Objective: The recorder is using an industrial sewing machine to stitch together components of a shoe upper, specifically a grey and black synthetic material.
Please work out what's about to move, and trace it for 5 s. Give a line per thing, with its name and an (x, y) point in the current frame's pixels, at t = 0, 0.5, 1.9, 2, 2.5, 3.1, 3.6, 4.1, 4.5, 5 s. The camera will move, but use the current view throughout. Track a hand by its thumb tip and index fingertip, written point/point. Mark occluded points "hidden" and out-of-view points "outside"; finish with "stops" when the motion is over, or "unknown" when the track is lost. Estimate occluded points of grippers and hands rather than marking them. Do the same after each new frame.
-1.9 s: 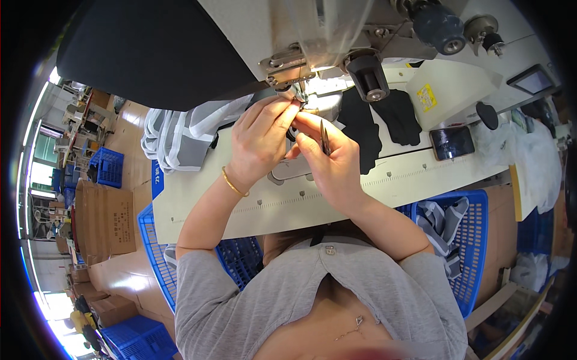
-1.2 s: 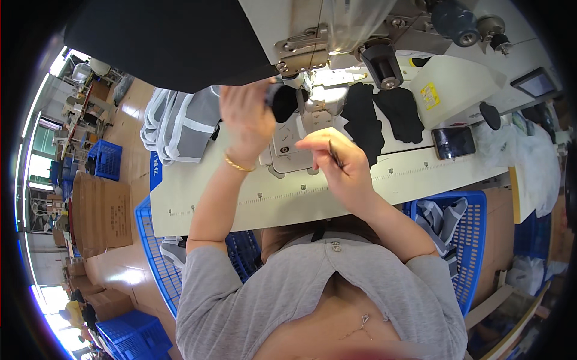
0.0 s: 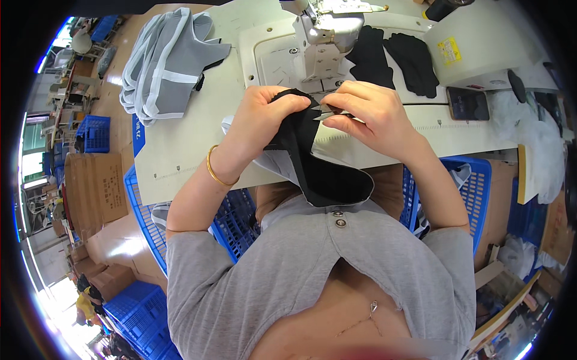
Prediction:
metal thread snips: (330, 111) (348, 111) (321, 98) (318, 96) (338, 90) (326, 122) (336, 111) (350, 137) (344, 149) (332, 111)
grey and black shoe upper: (305, 157) (309, 148) (310, 148) (311, 147) (311, 143) (308, 147) (311, 148) (304, 157) (289, 166) (289, 168)
left hand: (304, 100)/(309, 109) (295, 90)/(298, 103) (295, 99)/(297, 94) (294, 100)/(299, 93) (296, 102)/(303, 98) (292, 100)/(299, 97) (299, 103)/(302, 97) (298, 95)/(312, 59) (305, 113)/(306, 105) (312, 107)/(311, 115)
right hand: (327, 122)/(334, 103) (337, 122)/(346, 104) (312, 109)/(325, 90) (311, 107)/(324, 88) (330, 106)/(342, 92) (318, 136)/(329, 117) (320, 133)/(333, 120) (339, 153)/(343, 145) (335, 155)/(336, 149) (326, 122)/(331, 108)

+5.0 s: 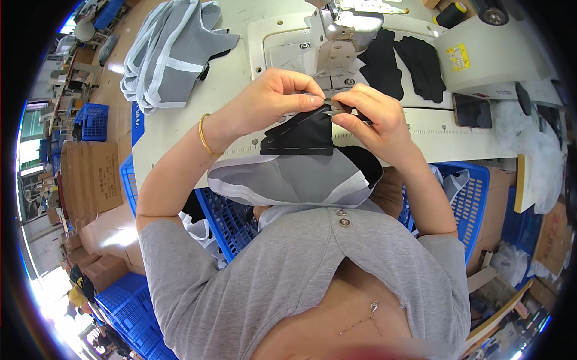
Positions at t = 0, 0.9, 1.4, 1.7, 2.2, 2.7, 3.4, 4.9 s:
metal thread snips: (341, 108) hidden hidden hidden hidden (313, 138) (331, 109) hidden
grey and black shoe upper: (296, 164) (169, 210) (159, 211) (178, 214) (177, 209) stops
grey and black shoe upper: (184, 59) (184, 59) (184, 59) (184, 59) (184, 59) (182, 43) (197, 69) (299, 133)
left hand: (321, 102)/(319, 111) (145, 213)/(137, 212) (167, 195)/(151, 201) (195, 191)/(186, 181) (185, 191)/(182, 184) (178, 64)/(168, 56) (168, 69)/(163, 72) (264, 127)/(266, 104)
right hand: (335, 119)/(340, 104) (326, 116)/(317, 113) (319, 114)/(313, 114) (278, 118)/(282, 110) (309, 116)/(302, 109) (294, 135)/(291, 137) (309, 107)/(304, 109) (306, 117)/(301, 110)

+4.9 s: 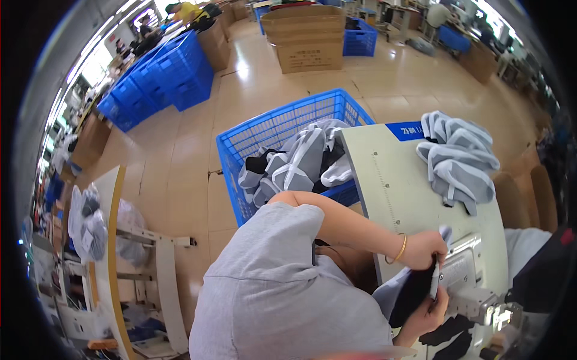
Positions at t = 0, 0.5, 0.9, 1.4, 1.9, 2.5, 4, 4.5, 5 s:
metal thread snips: hidden (443, 299) (433, 316) hidden hidden (459, 356) (439, 325) (440, 326) (452, 321)
grey and black shoe upper: (410, 283) (408, 285) (408, 289) (394, 278) (396, 286) (392, 298) (392, 305) (392, 304) (411, 279)
black fabric lining piece: hidden hidden hidden (466, 341) (457, 340) (448, 348) (423, 319) (421, 319) (444, 292)
left hand: (423, 265)/(439, 265) (442, 276)/(443, 269) (448, 278)/(442, 277) (451, 267)/(445, 265) (453, 278)/(443, 277) (451, 282)/(441, 286) (445, 293)/(445, 293) (445, 294)/(446, 292) (475, 286)/(475, 284)
right hand: (432, 292)/(436, 288) (434, 286)/(433, 288) (426, 304)/(428, 302) (444, 339)/(446, 338) (465, 344)/(469, 342) (454, 341)/(455, 339) (436, 315)/(439, 316) (435, 314)/(433, 315) (455, 306)/(448, 304)

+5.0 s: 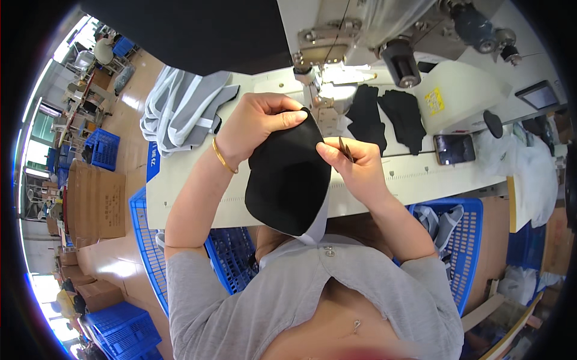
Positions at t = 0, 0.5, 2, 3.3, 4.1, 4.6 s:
metal thread snips: (345, 150) (354, 118) (348, 151) (350, 115) (355, 120) (321, 167)
grey and black shoe upper: (290, 184) (296, 160) (303, 177) (312, 159) (302, 147) (265, 174)
black fabric lining piece: (288, 171) (293, 143) (295, 123) (303, 122) (288, 115) (270, 166)
left hand: (300, 116)/(301, 113) (309, 82)/(313, 76) (300, 145)/(314, 129) (301, 120)/(313, 100) (272, 109)/(280, 103) (253, 155)/(264, 144)
right hand: (320, 148)/(319, 153) (329, 116)/(326, 126) (324, 159)/(316, 150) (327, 120)/(318, 113) (328, 119)/(327, 124) (307, 176)/(305, 127)

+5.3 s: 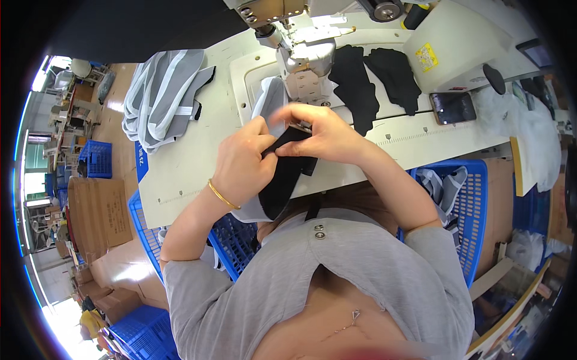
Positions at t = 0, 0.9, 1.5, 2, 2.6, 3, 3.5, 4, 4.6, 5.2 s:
metal thread snips: (302, 128) (368, 88) (346, 101) (316, 121) (315, 117) (326, 123) (347, 115) (349, 110) (330, 95) (340, 82)
grey and black shoe upper: (275, 171) (288, 172) (281, 166) (280, 175) (278, 175) (277, 176) (275, 172) (274, 170) (240, 121) (240, 90)
black fabric lining piece: (293, 160) (309, 171) (303, 156) hidden hidden hidden hidden hidden hidden hidden
black fabric lining piece: (353, 86) (351, 86) (342, 111) (301, 165) (304, 164) (302, 163) (300, 160) (299, 157) (269, 117) (277, 86)
left hand: (267, 152)/(270, 149) (280, 141)/(278, 141) (268, 133)/(263, 133) (270, 131)/(272, 133) (280, 143)/(276, 136) (277, 140)/(274, 136) (271, 142)/(270, 138) (269, 139)/(268, 136) (264, 79)/(263, 71) (248, 42)/(236, 22)
right hand: (282, 149)/(280, 119) (363, 96)/(368, 84) (347, 110)/(351, 103) (294, 135)/(300, 132) (299, 133)/(303, 134) (304, 136)/(309, 130) (315, 132)/(318, 130) (315, 128)/(322, 129) (305, 113)/(300, 109) (304, 88)/(299, 86)

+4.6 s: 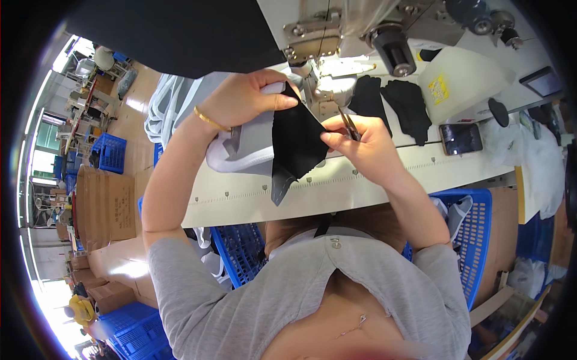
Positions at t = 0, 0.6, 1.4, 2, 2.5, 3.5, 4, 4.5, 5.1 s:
metal thread snips: (349, 124) (358, 113) (357, 113) (348, 112) (352, 118) (334, 117) (342, 134) (306, 132) (318, 143)
grey and black shoe upper: (266, 139) (269, 111) (265, 96) (261, 90) (264, 85) (262, 80) (273, 87) (261, 120) (301, 181)
black fabric lining piece: (296, 139) (302, 115) (289, 105) (274, 89) (275, 85) (272, 77) (280, 87) (273, 120) (316, 184)
left hand: (292, 104)/(290, 96) (279, 66)/(268, 45) (182, 62)/(176, 49) (310, 126)/(315, 108) (310, 119)/(313, 101) (293, 103)/(305, 86) (250, 61)/(251, 61) (254, 87)/(256, 79) (294, 196)/(292, 188)
right hand: (325, 138)/(321, 134) (326, 115)/(322, 113) (318, 114)/(316, 112) (322, 112)/(312, 107) (321, 116)/(314, 101) (310, 122)/(304, 93) (316, 139)/(306, 116) (308, 137)/(304, 122) (310, 161)/(302, 151)

